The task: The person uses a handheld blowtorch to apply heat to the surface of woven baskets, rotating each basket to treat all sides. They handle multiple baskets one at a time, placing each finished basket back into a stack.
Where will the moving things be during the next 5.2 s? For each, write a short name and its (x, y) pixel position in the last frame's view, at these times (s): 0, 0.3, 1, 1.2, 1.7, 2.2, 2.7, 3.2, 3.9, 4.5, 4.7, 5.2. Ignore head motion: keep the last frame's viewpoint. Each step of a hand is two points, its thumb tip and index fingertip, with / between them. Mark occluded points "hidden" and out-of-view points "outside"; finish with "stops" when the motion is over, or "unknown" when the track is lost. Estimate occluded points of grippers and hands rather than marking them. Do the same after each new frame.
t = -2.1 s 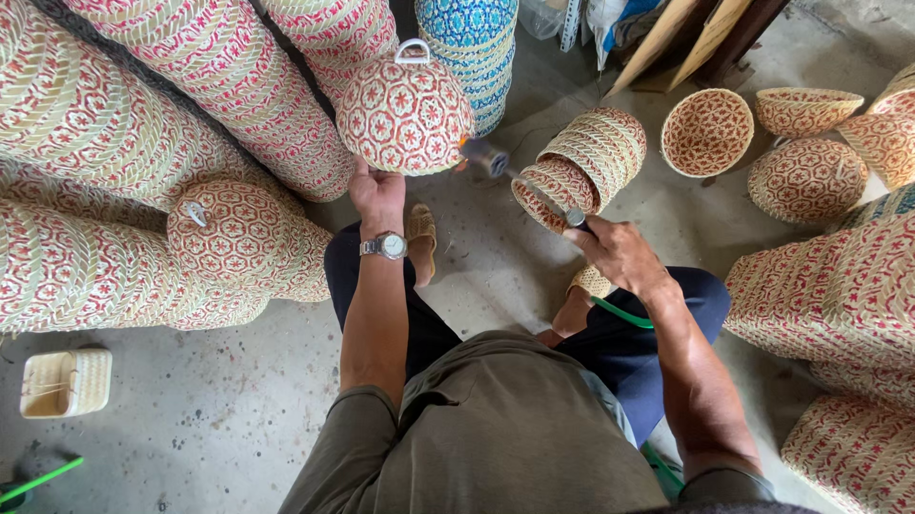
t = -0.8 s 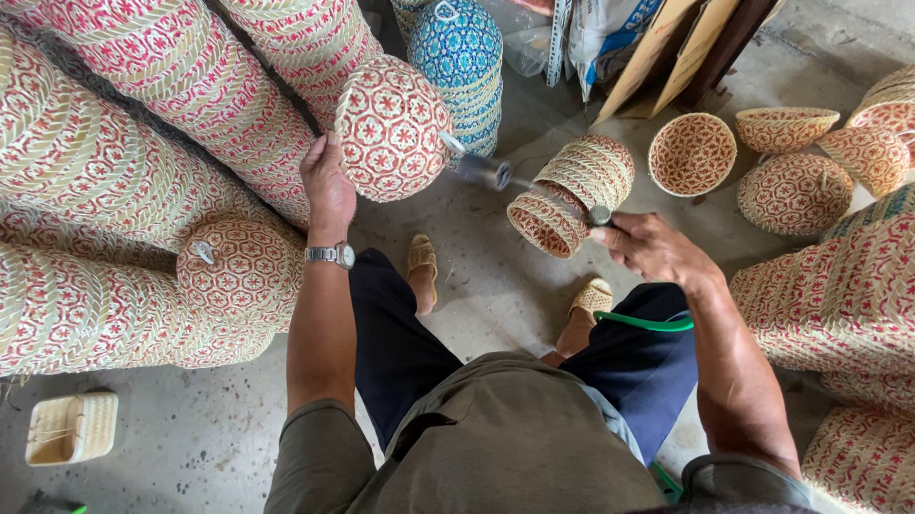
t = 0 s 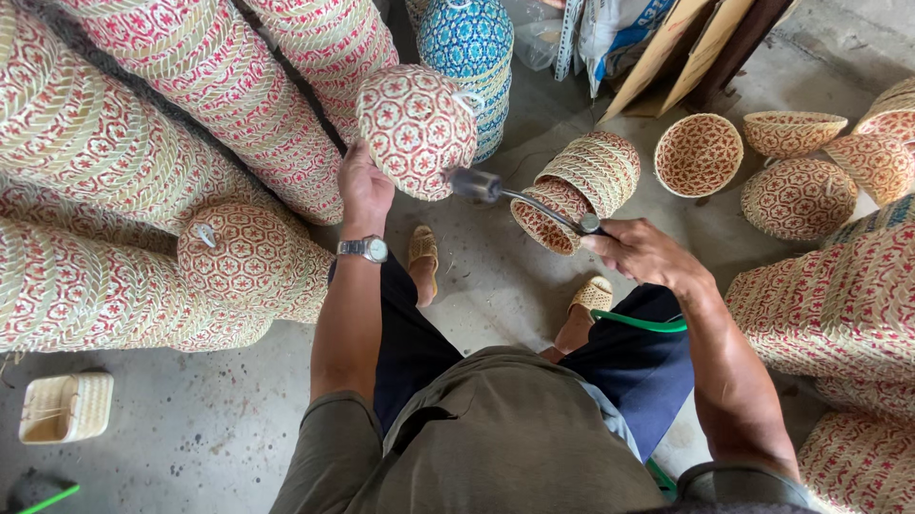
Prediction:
blowtorch with green hose: (546, 210) (574, 178) (565, 145) (566, 148) (572, 129) (578, 127) (589, 135) (578, 160) (492, 217) (504, 228) (517, 204) (508, 224)
red-patterned woven dome basket with white loop: (416, 131) (409, 135) (430, 140) (391, 119) (417, 115) (465, 138) (517, 217) (518, 244) (399, 132) (371, 133) (382, 134) (428, 163)
left hand: (357, 140)/(371, 131) (342, 139)/(347, 134) (403, 166)/(407, 153) (412, 172)/(418, 152) (430, 199)/(442, 182) (480, 222)/(490, 206) (494, 226)/(475, 188) (455, 244)/(452, 228) (390, 198)/(365, 182) (380, 202)/(354, 187) (392, 206)/(367, 192) (425, 227)/(411, 211)
right hand: (586, 236)/(601, 254) (609, 214)/(621, 240) (604, 183)/(621, 212) (594, 190)/(617, 208) (595, 173)/(616, 193) (557, 179)/(584, 194) (575, 201)/(594, 204) (579, 209)/(591, 222) (524, 252)/(538, 245) (538, 259)/(552, 261) (539, 252)/(555, 253) (533, 260)/(548, 259)

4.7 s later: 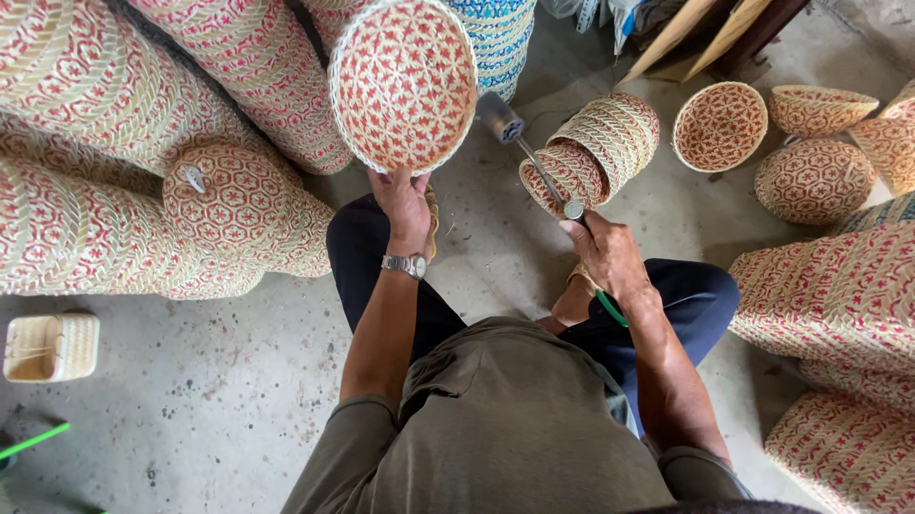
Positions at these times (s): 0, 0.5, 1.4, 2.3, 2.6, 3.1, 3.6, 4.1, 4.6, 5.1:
blowtorch with green hose: (545, 176) (532, 196) (576, 167) (558, 197) (554, 156) (547, 181) (604, 115) (610, 126) (600, 158) (575, 167)
red-patterned woven dome basket with white loop: (403, 86) (450, 122) (461, 123) (485, 128) (499, 140) (499, 144) (513, 184) (496, 168) (442, 127) (425, 99)
left hand: (408, 166)/(382, 149) (441, 191)/(428, 173) (413, 166)/(415, 158) (418, 133)/(428, 146) (428, 140)/(440, 151) (435, 146)/(440, 149) (451, 143)/(430, 127) (484, 205)/(488, 195) (374, 135)/(393, 126) (381, 128)/(393, 107)
right hand: (563, 230)/(578, 232) (554, 238)/(569, 238) (588, 217)/(601, 225) (573, 236)/(592, 243) (568, 211)/(585, 215) (574, 225)/(585, 222) (582, 183)/(598, 198) (613, 181)/(613, 202) (628, 207)/(631, 234) (603, 214)/(608, 237)

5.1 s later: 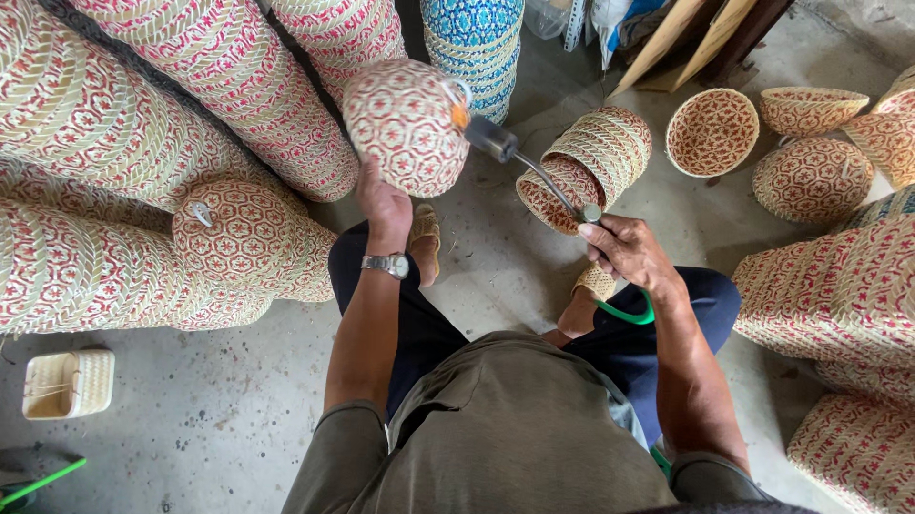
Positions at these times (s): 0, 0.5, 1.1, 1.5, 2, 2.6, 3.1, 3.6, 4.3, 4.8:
blowtorch with green hose: (553, 184) (570, 176) (554, 171) (551, 173) (628, 127) (611, 106) (602, 106) (606, 108) (543, 166) (532, 182)
red-patterned woven dome basket with white loop: (406, 127) (312, 128) (189, 222) (194, 226) (201, 243) stops
red-patterned woven dome basket with white loop: (553, 197) (553, 197) (553, 197) (553, 197) (553, 197) (553, 197) (514, 208) (499, 257) (391, 167) (330, 92)
left hand: (364, 158)/(375, 137) (264, 186)/(269, 171) (182, 262)/(195, 266) (205, 245)/(151, 268) (321, 200)/(283, 186) (529, 192)/(525, 201) (542, 184)/(542, 187) (509, 234)/(504, 232) (341, 150)/(353, 171) (237, 123)/(262, 88)
right hand: (583, 227)/(591, 250) (586, 216)/(592, 242) (573, 220)/(577, 242) (569, 218)/(574, 239) (610, 194)/(614, 191) (606, 162)/(612, 164) (602, 163)/(615, 146) (602, 161)/(614, 154) (567, 209)/(574, 216) (560, 236)/(566, 251)

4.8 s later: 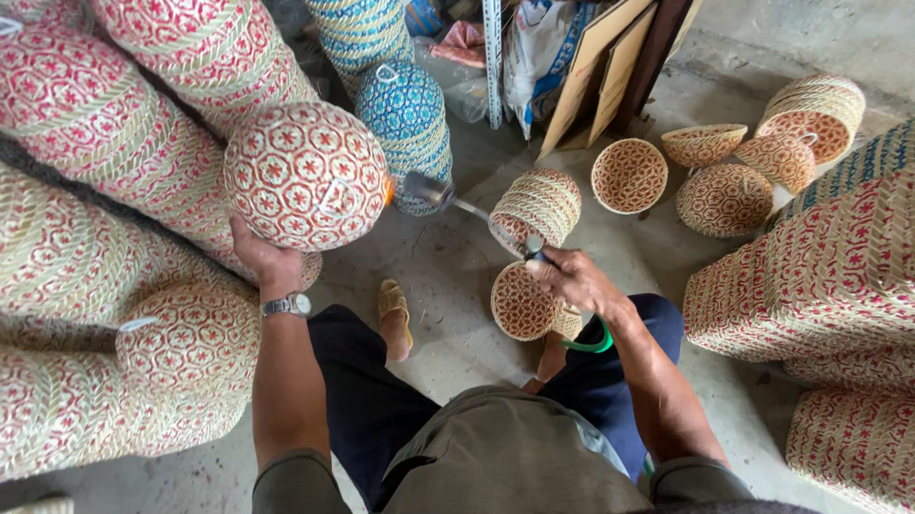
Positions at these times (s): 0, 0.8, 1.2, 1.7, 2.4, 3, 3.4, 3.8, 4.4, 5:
blowtorch with green hose: (497, 226) (507, 212) (504, 206) (508, 203) (502, 216) (509, 220) (506, 196) (499, 246) (507, 202) (503, 187)
red-patterned woven dome basket with white loop: (306, 176) (320, 184) (336, 197) (340, 204) (338, 181) (336, 189) (374, 196) (353, 195) (373, 190) (327, 164)
left hand: (226, 215)/(247, 181) (223, 177)/(240, 204) (265, 178)/(273, 205) (261, 186)/(271, 212) (269, 198)/(288, 190) (266, 220)/(283, 197) (316, 215)/(327, 210) (295, 215)/(307, 199) (347, 222)/(350, 208) (359, 245)/(364, 228)
right hand: (530, 267)/(538, 280) (543, 250)/(558, 269) (535, 246)/(548, 254) (543, 239)/(560, 258) (534, 254)/(546, 268) (545, 256)/(555, 270) (536, 234)/(548, 245) (535, 268)/(541, 274) (544, 233)/(557, 247) (533, 226)/(549, 226)

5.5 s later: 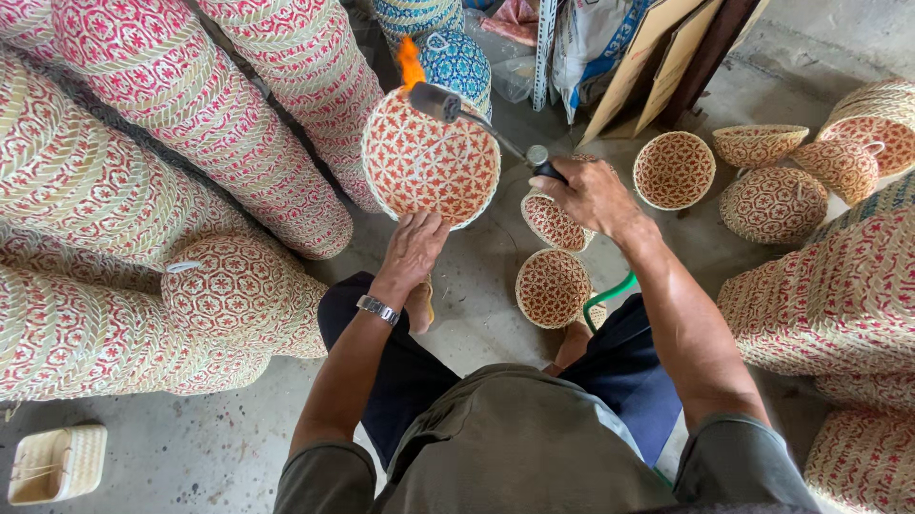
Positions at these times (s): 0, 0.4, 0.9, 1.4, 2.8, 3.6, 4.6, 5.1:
blowtorch with green hose: (508, 144) (564, 141) (564, 165) (561, 179) (514, 224) (526, 220) (535, 198) (575, 169)
red-patterned woven dome basket with white loop: (430, 157) (448, 165) (513, 248) (508, 265) (393, 150) (389, 158) (444, 179) (472, 206)
left hand: (437, 236)/(443, 225) (470, 246)/(477, 227) (484, 246)/(463, 206) (453, 263)/(453, 271) (395, 220)/(375, 208) (391, 221)/(376, 213) (400, 214)/(400, 209) (402, 201)/(417, 208)
right hand: (535, 186)/(555, 182) (550, 200)/(569, 216) (564, 229)/(582, 228) (568, 226)/(583, 225) (541, 265)/(551, 261) (551, 262)/(562, 260) (557, 239)/(570, 244) (569, 225)/(589, 237)

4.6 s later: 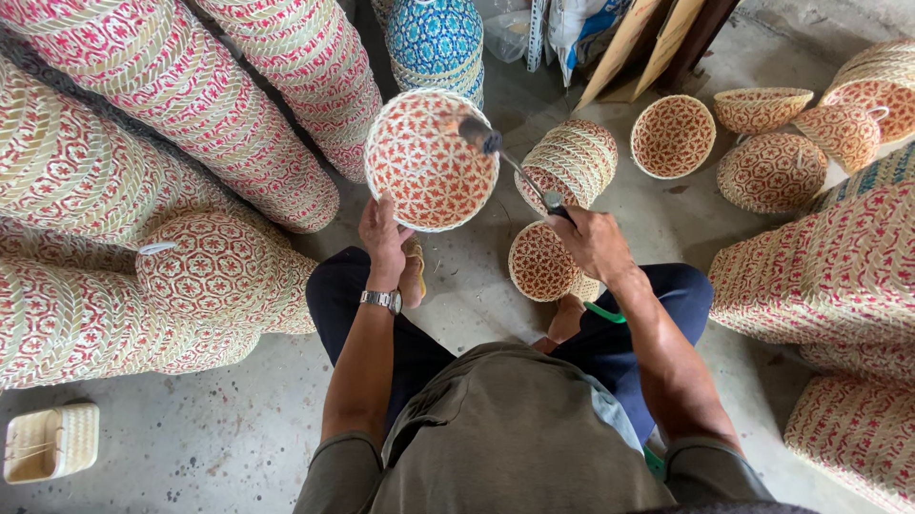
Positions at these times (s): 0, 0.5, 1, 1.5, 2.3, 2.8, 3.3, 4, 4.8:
blowtorch with green hose: (526, 177) (568, 145) (568, 140) (512, 202) (547, 167) (567, 155) (491, 196) (562, 178) (561, 159)
red-patterned woven dome basket with white loop: (432, 158) (462, 186) (480, 191) (435, 163) (488, 243) (474, 196) (448, 175) (403, 170) (305, 162)
left hand: (387, 197)/(387, 191) (388, 183)/(404, 189) (466, 257)/(442, 230) (400, 207)/(397, 195) (430, 221)/(433, 225) (482, 263)/(488, 250) (442, 244)/(455, 226) (342, 187)/(352, 173) (274, 220)/(267, 206)
right hand: (550, 220)/(563, 224) (561, 205)/(583, 217) (545, 198)/(559, 211) (539, 244)/(546, 242) (545, 228)/(561, 235) (571, 205)/(577, 215) (521, 234)/(535, 225) (597, 222)/(604, 242) (576, 211)/(580, 231)

